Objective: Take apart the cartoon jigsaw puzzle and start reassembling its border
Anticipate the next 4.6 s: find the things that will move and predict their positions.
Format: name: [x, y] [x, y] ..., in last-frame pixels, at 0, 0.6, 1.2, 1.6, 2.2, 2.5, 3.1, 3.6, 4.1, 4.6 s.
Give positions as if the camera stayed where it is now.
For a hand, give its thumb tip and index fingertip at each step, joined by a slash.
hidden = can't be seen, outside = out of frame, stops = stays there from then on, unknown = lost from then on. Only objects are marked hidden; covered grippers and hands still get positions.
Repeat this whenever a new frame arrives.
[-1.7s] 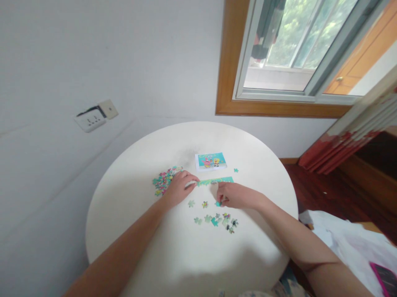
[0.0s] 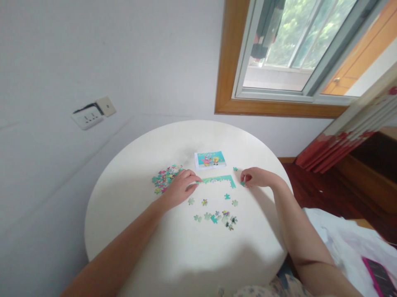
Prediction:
left hand: [196, 184]/[201, 183] [194, 183]/[199, 182] [194, 183]/[199, 182] [194, 183]/[199, 182] [194, 183]/[199, 182] [193, 182]/[198, 180] [174, 168]/[180, 166] [161, 161]/[167, 160] [165, 163]/[170, 162] [185, 182]/[199, 181]
right hand: [250, 186]/[242, 184] [245, 203]/[233, 205] [232, 209]/[232, 214] [238, 200]/[232, 197] [233, 197]/[229, 196] [233, 196]/[228, 194] [250, 182]/[244, 181] stops

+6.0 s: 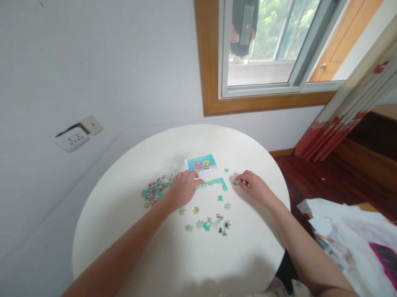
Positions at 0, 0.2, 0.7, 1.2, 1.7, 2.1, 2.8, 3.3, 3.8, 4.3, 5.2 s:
small teal puzzle edge piece: [226, 170] [226, 170] [226, 170] [226, 170] [226, 170] [226, 170] [226, 170] [227, 169] [229, 170] [226, 171] [190, 195]
left hand: [193, 186]/[204, 184] [196, 185]/[207, 183] [202, 183]/[213, 181] [209, 181]/[219, 179] [192, 184]/[202, 179] [179, 194]/[189, 187] [174, 190]/[183, 184] [155, 182]/[161, 177] [159, 184]/[166, 179] [170, 189]/[178, 186] [179, 197]/[190, 191]
right hand: [240, 182]/[235, 182] [239, 182]/[235, 182] [239, 181]/[235, 182] [240, 181]/[236, 182] [232, 188]/[226, 182] [229, 187]/[222, 181] [244, 177]/[238, 171] [232, 174]/[227, 169] [232, 172]/[228, 171] [229, 172]/[227, 171] [194, 195]/[191, 195]

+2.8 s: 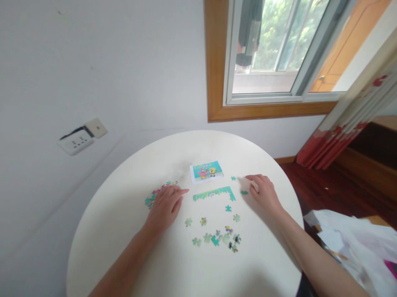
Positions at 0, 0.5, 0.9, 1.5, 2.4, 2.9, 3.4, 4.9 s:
small teal puzzle edge piece: [234, 178] [234, 177] [236, 178] [233, 179] [196, 204] stops
left hand: [180, 198]/[189, 192] [161, 189]/[167, 184] [165, 192]/[172, 187] [177, 198]/[184, 194] [185, 207]/[196, 200] [186, 207]/[197, 200] [186, 207]/[197, 200] [184, 205]/[194, 200]
right hand: [252, 186]/[245, 179] [239, 182]/[234, 177] [239, 180]/[235, 179] [236, 181]/[234, 179] [201, 204]/[197, 204] [204, 205]/[203, 200] [201, 205]/[200, 204] [209, 194]/[201, 194]

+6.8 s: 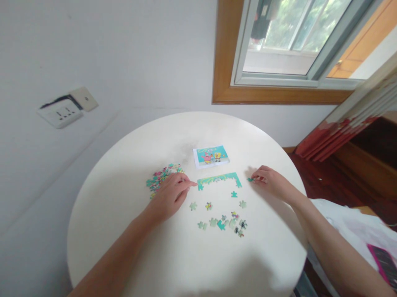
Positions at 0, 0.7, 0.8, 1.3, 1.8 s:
small teal puzzle edge piece: [251, 179] [245, 182] [233, 187] [200, 194] [201, 195]
right hand: [257, 181]/[251, 181] [251, 184]/[244, 182] [240, 188]/[232, 186] [200, 198]/[201, 195] [200, 199]/[203, 189]

